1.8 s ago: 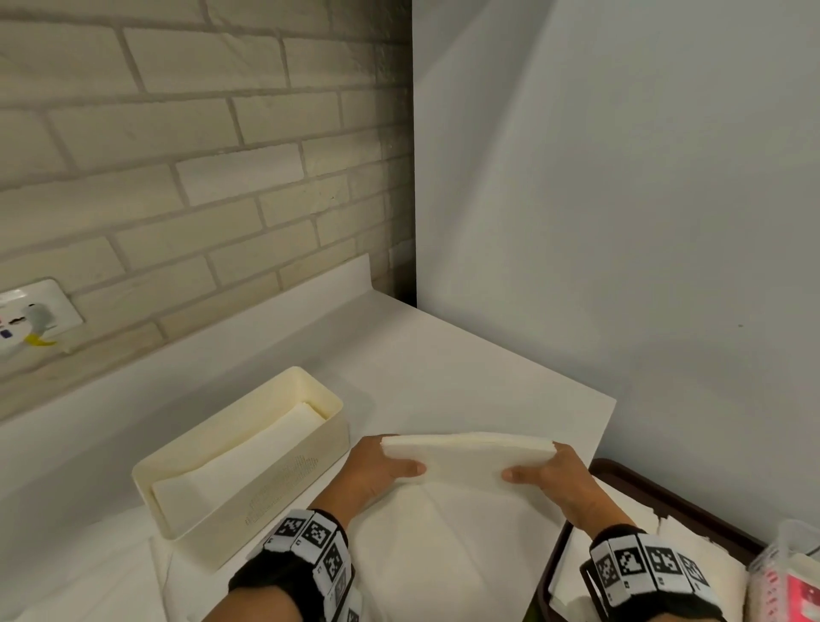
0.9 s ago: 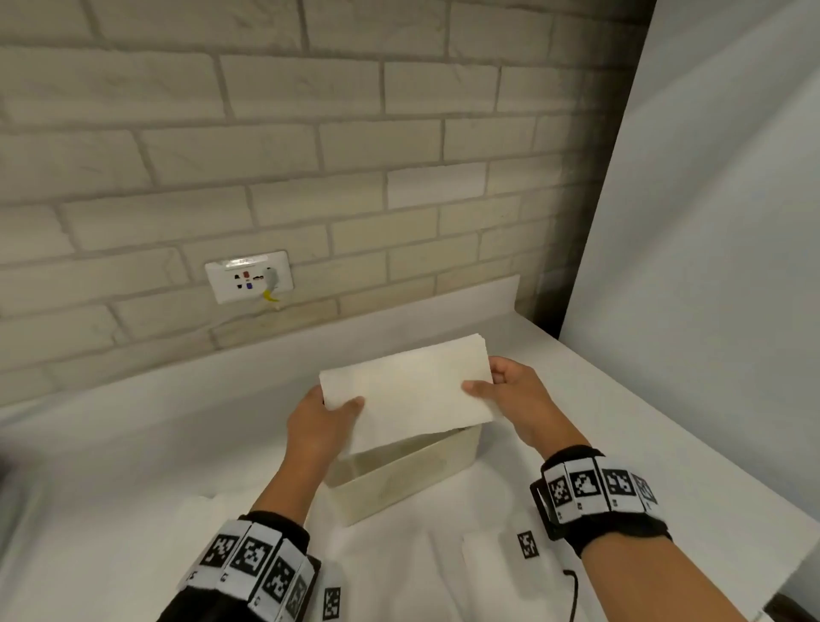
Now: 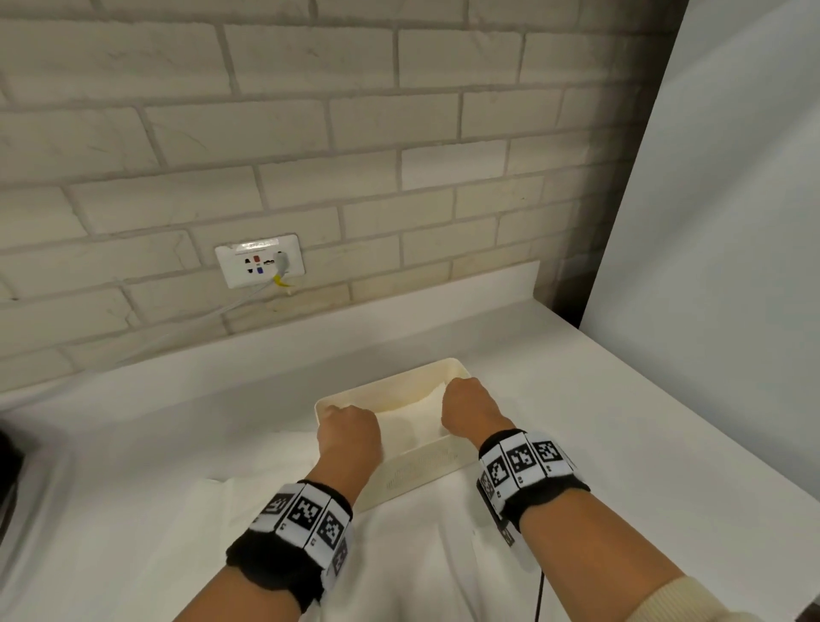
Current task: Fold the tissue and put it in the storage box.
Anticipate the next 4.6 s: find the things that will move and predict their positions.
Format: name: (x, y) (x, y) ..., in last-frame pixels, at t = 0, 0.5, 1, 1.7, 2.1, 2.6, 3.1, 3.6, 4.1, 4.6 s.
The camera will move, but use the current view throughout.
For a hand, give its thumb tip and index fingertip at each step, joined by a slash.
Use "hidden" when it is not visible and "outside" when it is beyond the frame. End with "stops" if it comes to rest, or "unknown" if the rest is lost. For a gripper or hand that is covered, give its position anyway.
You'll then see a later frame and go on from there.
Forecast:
white folded tissue stack: (407, 426) (435, 427) (411, 478) (411, 478) (411, 478) (411, 478) (411, 478) hidden hidden hidden
white folded tissue stack: (506, 580) (506, 580) (506, 580) (541, 564) (535, 468) (515, 481) (485, 433) (398, 418) (396, 427) (396, 427)
left hand: (356, 434)/(356, 435) (424, 408)/(408, 393) (509, 587)/(473, 528) (526, 604)/(470, 563) (484, 494)/(476, 483) (489, 491)/(451, 458) (431, 434)/(415, 416) (339, 419)/(334, 393) (362, 428)/(341, 424) outside/(399, 526)
right hand: (452, 408)/(450, 409) (446, 399)/(451, 395) (530, 590)/(504, 527) (537, 499)/(555, 476) (567, 499)/(557, 462) (551, 503)/(540, 460) (521, 432)/(518, 403) (440, 396)/(433, 381) (429, 411)/(437, 410) (426, 476)/(430, 477)

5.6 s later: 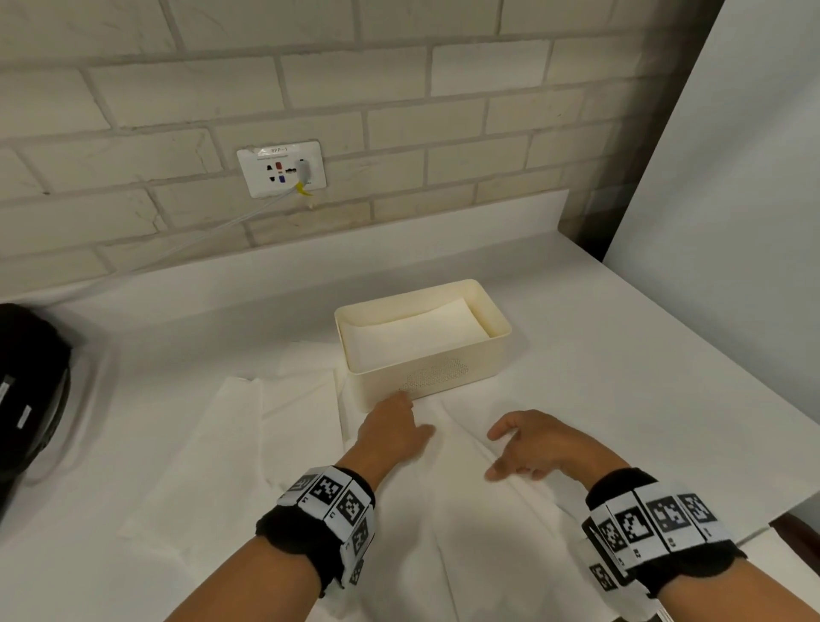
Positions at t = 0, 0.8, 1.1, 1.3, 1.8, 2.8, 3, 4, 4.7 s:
white folded tissue stack: (480, 513) (497, 425) (507, 434) (519, 406) (519, 414) (482, 393) (479, 393) (489, 395) (421, 316)
left hand: (436, 424)/(408, 398) (460, 387)/(442, 380) (475, 419)/(453, 413) (479, 409)/(470, 382) (482, 416)/(450, 367) (450, 396)/(426, 383) (455, 401)/(425, 373) (459, 413)/(433, 383) (371, 317)/(340, 293)
right hand: (486, 479)/(489, 440) (537, 418)/(549, 376) (547, 423)/(539, 402) (564, 388)/(558, 365) (560, 424)/(550, 379) (520, 401)/(521, 375) (515, 409)/(516, 375) (524, 410)/(520, 379) (472, 305)/(482, 266)

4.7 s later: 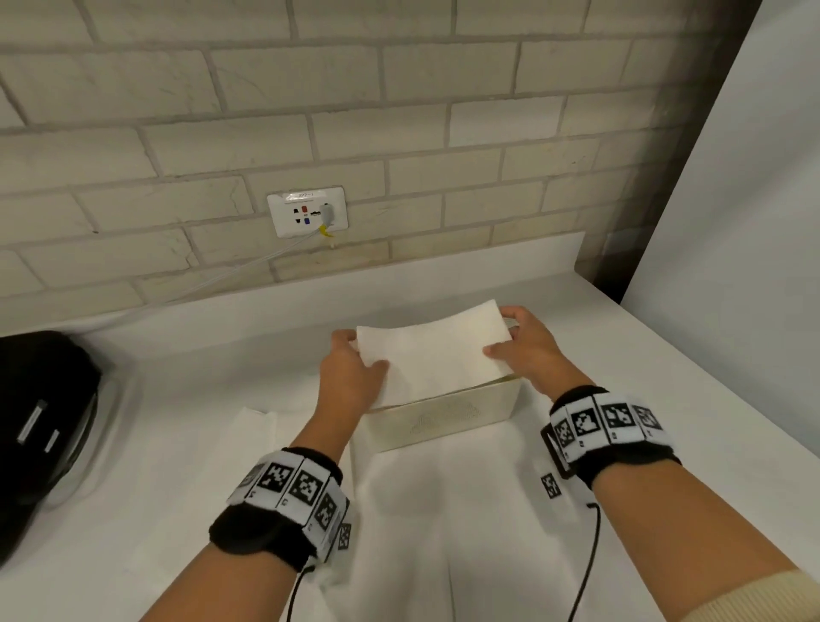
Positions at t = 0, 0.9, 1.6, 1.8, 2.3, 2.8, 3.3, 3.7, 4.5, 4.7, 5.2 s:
white folded tissue stack: (433, 357) (424, 374) (425, 375) (412, 377) stops
white folded tissue stack: (311, 470) (311, 470) (311, 470) (311, 470) (311, 470) (312, 469) (284, 427) (265, 424) (265, 419) (278, 460) (382, 499)
white folded tissue: hidden hidden hidden hidden outside outside outside outside (329, 581) (365, 472) hidden
left hand: (384, 356)/(355, 332) (363, 374)/(360, 369) (371, 379)/(361, 377) (382, 363)/(372, 348) (294, 441)/(254, 422) (317, 447)/(294, 435) (283, 388)/(285, 379) (262, 393)/(261, 388) (260, 391)/(268, 386) (294, 406)/(308, 404) (363, 453)/(385, 446)
right hand: (484, 347)/(495, 309) (482, 364)/(479, 359) (485, 358)/(483, 356) (446, 350)/(443, 342) (337, 514)/(353, 474) (324, 499)/(348, 457) (289, 442)/(308, 415) (293, 571)/(332, 552) (337, 550)/(333, 528) (378, 469)/(368, 431) (407, 451)/(403, 439)

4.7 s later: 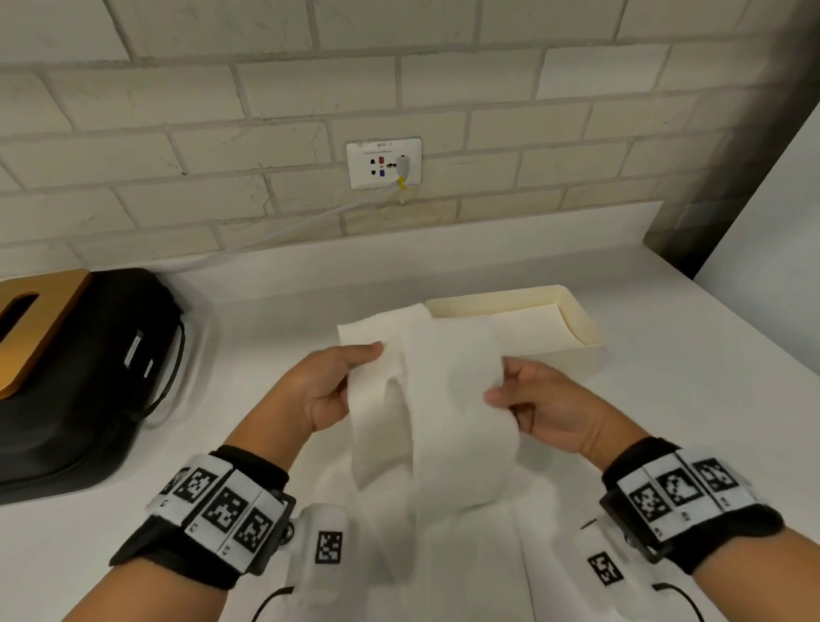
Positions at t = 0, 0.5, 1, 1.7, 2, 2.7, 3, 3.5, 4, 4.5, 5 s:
white folded tissue stack: (377, 398) (475, 445) (485, 535) (489, 524) (517, 468) (541, 422) (535, 418) (532, 309) (511, 324) (503, 329) (503, 329)
white folded tissue stack: (304, 428) (304, 428) (304, 428) (304, 428) (304, 428) (304, 428) (304, 428) (304, 428) (304, 428) (304, 428) (345, 417)
left hand: (382, 351)/(395, 351) (445, 402)/(468, 397) (444, 419)/(451, 457) (476, 491)/(442, 422) (493, 452)/(479, 424) (498, 437)/(480, 378) (493, 437)/(473, 386) (470, 303)/(442, 280) (452, 330)/(449, 314) (369, 343)/(336, 333) (356, 422)/(311, 384)
right hand: (484, 412)/(461, 379) (491, 403)/(487, 391) (478, 514)/(476, 497) (488, 507)/(485, 456) (519, 465)/(500, 413) (574, 448)/(557, 402) (573, 447)/(555, 408) (575, 311)/(582, 282) (556, 332)/(561, 299) (505, 304)/(509, 286) (408, 391)/(403, 375)

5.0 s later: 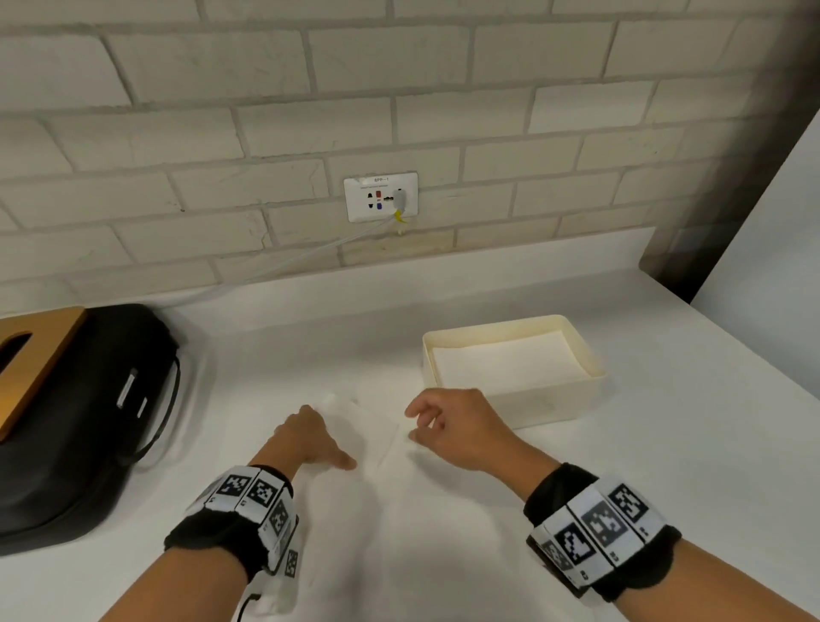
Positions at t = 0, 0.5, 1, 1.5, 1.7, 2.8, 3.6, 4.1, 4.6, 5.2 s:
white folded tissue stack: (343, 455) (362, 444) (401, 502) (496, 491) (502, 488) (468, 511) (475, 445) (477, 444) (486, 434) (478, 454)
left hand: (355, 461)/(308, 420) (321, 493)/(324, 460) (335, 531)/(358, 496) (440, 498)/(424, 430) (415, 506)/(405, 439) (421, 521)/(377, 518) (432, 461)/(421, 438) (420, 419)/(403, 422) (423, 407)/(409, 410) (440, 457)/(421, 421)
right hand: (408, 430)/(403, 413) (399, 480)/(401, 448) (441, 499)/(454, 437) (539, 466)/(546, 452) (577, 458)/(577, 444) (495, 492)/(526, 455) (525, 465)/(524, 423) (536, 491)/(512, 424) (519, 441)/(524, 409) (510, 468)/(510, 429)

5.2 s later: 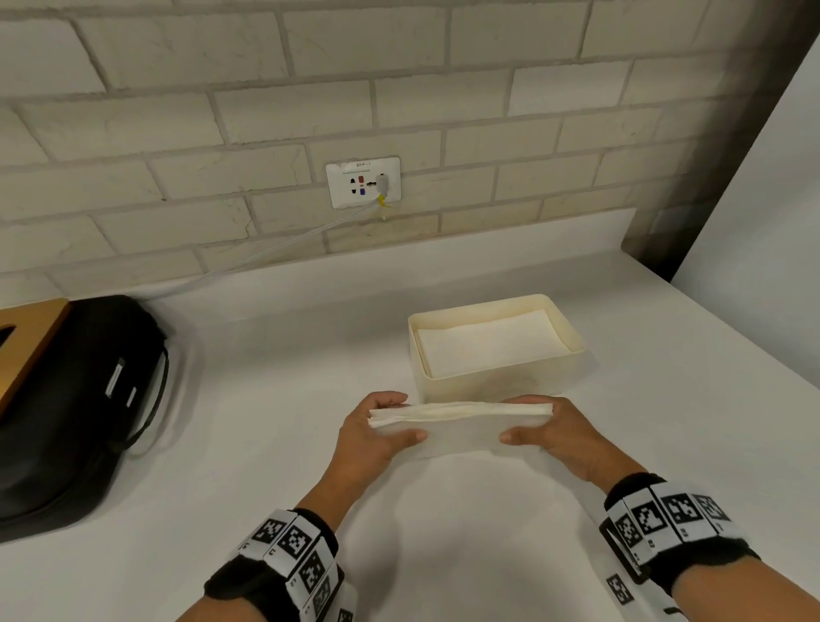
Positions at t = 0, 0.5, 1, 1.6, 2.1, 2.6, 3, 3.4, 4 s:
white folded tissue stack: (461, 426) (461, 412) (464, 404) (469, 476) (474, 475) (476, 475) (481, 472) (466, 475) (465, 470)
white tissue sheet: hidden hidden hidden hidden (540, 472) (546, 473) (544, 463) (588, 423) (583, 423)
left hand: (426, 432)/(407, 398) (419, 408)/(402, 382) (418, 400)/(405, 388) (409, 484)/(409, 469) (416, 471)/(412, 475) (413, 464)/(412, 470) (421, 476)/(410, 463) (406, 474)/(403, 461) (395, 462)/(396, 459)
right hand: (495, 441)/(494, 404) (498, 431)/(498, 388) (503, 421)/(504, 393) (521, 440)/(516, 428) (561, 475)/(547, 419) (571, 470)/(555, 414) (562, 455)/(555, 415) (634, 404)/(620, 401) (592, 378)/(560, 355)

